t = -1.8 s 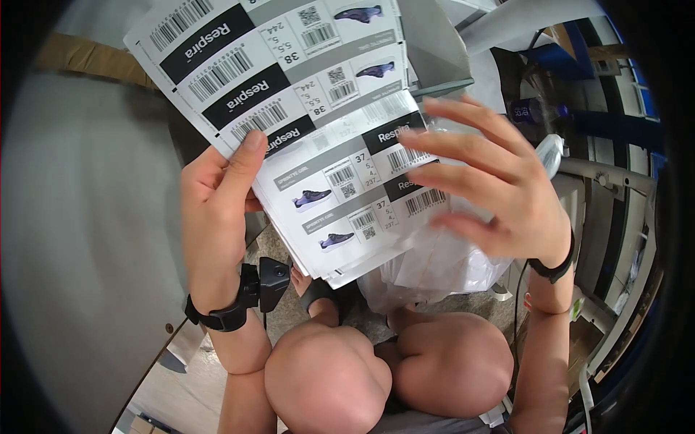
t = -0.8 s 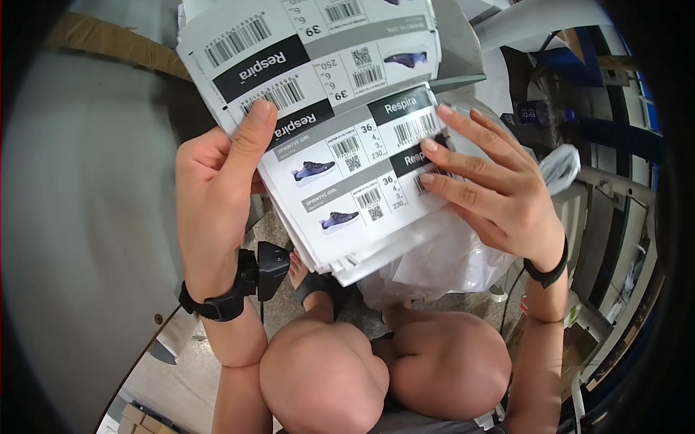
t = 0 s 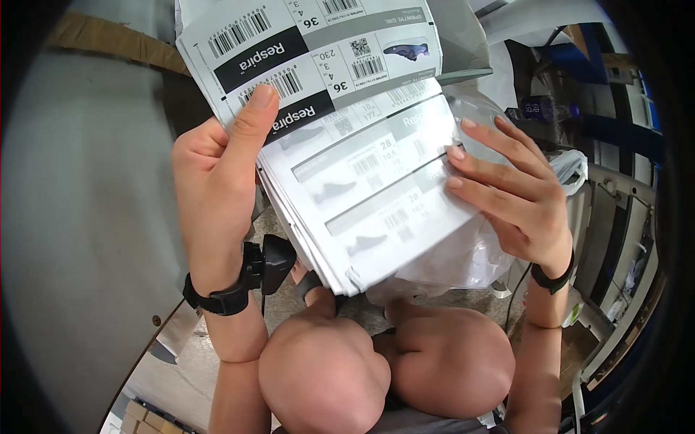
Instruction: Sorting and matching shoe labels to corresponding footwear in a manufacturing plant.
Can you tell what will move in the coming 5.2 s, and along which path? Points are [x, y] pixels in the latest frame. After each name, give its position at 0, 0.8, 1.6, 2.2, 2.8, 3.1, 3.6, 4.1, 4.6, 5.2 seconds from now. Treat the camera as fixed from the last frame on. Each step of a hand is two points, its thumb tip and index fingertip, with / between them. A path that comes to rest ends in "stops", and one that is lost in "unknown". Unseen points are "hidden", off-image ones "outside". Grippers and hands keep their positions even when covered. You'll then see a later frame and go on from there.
stack of Respira shoe label sheets: [345, 122] [347, 118] [371, 136] [349, 117] [362, 127] [347, 119] [353, 129] [362, 128] [361, 112] [398, 171]
left hand: [262, 92]/[280, 123] [267, 83]/[296, 116] [161, 172]/[260, 128] [243, 78]/[282, 127] [226, 82]/[270, 101] [261, 94]/[279, 115] [247, 100]/[265, 127] [283, 130]/[276, 158] [292, 118]/[283, 157] [115, 231]/[206, 93]
right hand: [470, 213]/[457, 178] [451, 226]/[473, 157] [472, 44]/[454, 48] [532, 96]/[537, 57] [485, 232]/[471, 186] [516, 41]/[523, 54] [476, 171]/[451, 165] [471, 125]/[438, 129] [514, 144]/[449, 136] [374, 304]/[360, 235]

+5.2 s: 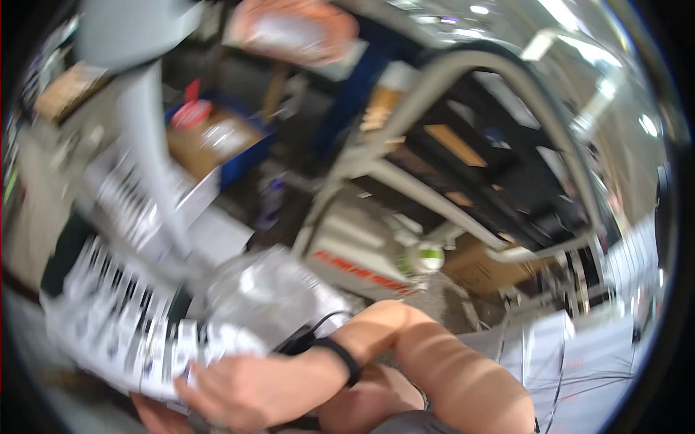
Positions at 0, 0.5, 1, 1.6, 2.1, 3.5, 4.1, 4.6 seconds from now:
stack of Respira shoe label sheets: [195, 356] [240, 326] [273, 342] [271, 356] [264, 358] [272, 365] [276, 368] [270, 366]
left hand: [133, 430]/[126, 372] [219, 359]/[214, 324] [273, 371]/[256, 367] [271, 394]/[263, 378] [278, 399]/[270, 388] [274, 405]/[272, 395] [275, 400]/[271, 386] [266, 394]/[257, 381]
right hand: [241, 407]/[190, 385] [260, 314]/[248, 249] [286, 314]/[285, 301] [316, 310]/[291, 304] [270, 298]/[269, 291] [283, 330]/[282, 323] [285, 337]/[269, 315] [312, 357]/[313, 354]

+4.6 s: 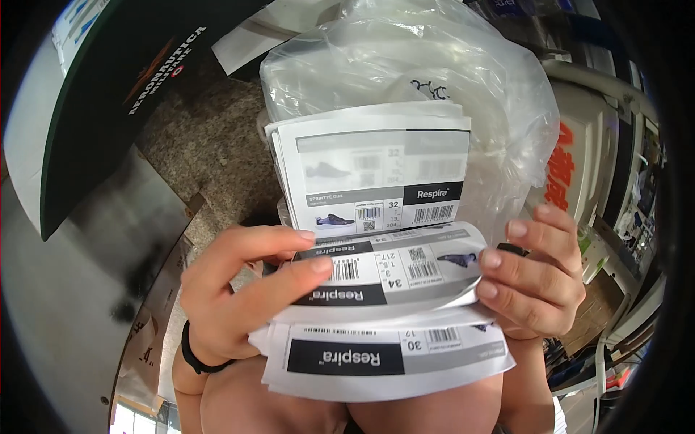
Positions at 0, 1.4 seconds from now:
stack of Respira shoe label sheets: [378, 241] [373, 261]
left hand: [320, 292]/[325, 263] [327, 347]/[345, 323]
right hand: [477, 302]/[481, 294] [513, 221]/[515, 196]

